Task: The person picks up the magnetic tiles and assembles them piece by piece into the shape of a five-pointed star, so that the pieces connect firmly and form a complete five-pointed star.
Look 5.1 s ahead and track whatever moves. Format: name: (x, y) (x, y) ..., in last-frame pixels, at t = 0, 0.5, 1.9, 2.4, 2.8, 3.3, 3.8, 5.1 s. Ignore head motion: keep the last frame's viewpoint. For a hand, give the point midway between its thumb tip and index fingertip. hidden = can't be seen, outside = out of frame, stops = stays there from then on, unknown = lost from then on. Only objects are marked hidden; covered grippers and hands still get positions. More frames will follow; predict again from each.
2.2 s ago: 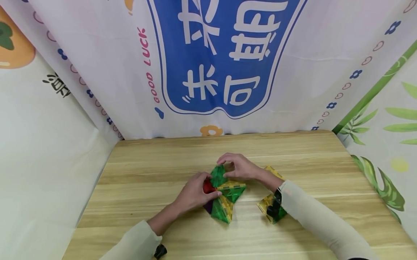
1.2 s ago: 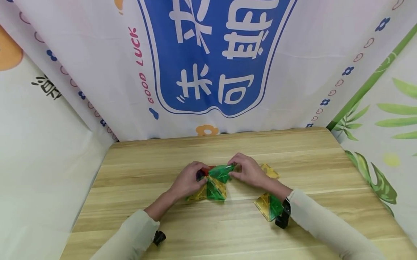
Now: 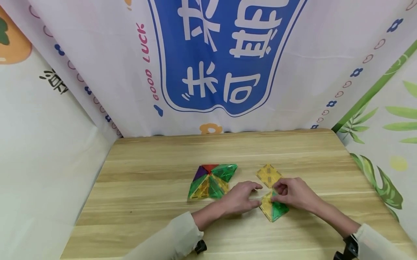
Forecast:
yellow and green magnetic tile pair: (272, 207) (271, 205) (268, 205) (266, 205) (262, 197) (238, 172) (216, 158) (210, 160)
left hand: (256, 194) (257, 199) (256, 199) (255, 200) (252, 191) (227, 168) (206, 153) (200, 159)
right hand: (267, 195) (270, 204) (264, 203) (262, 201) (259, 192) (235, 167) (214, 154) (208, 155)

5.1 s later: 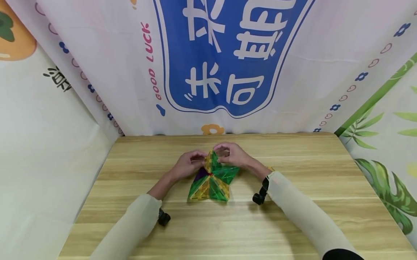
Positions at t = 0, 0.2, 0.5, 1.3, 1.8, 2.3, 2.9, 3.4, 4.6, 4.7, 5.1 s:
yellow and green magnetic tile pair: (212, 161) (212, 162) (212, 162) (226, 169) stops
yellow magnetic tile pair: (270, 170) (270, 170) (270, 170) (270, 170) (270, 170) (270, 179) (267, 179) (266, 180) (237, 169) (231, 166) (210, 160)
left hand: (201, 160) (199, 165) (200, 182) (195, 171) (224, 165) (251, 173) (256, 176) (255, 175) (229, 161) (223, 158) (203, 151)
right hand: (210, 156) (207, 157) (207, 160) (224, 167) (243, 165) (268, 174) (266, 179) (264, 182) (240, 164) (234, 160) (215, 154)

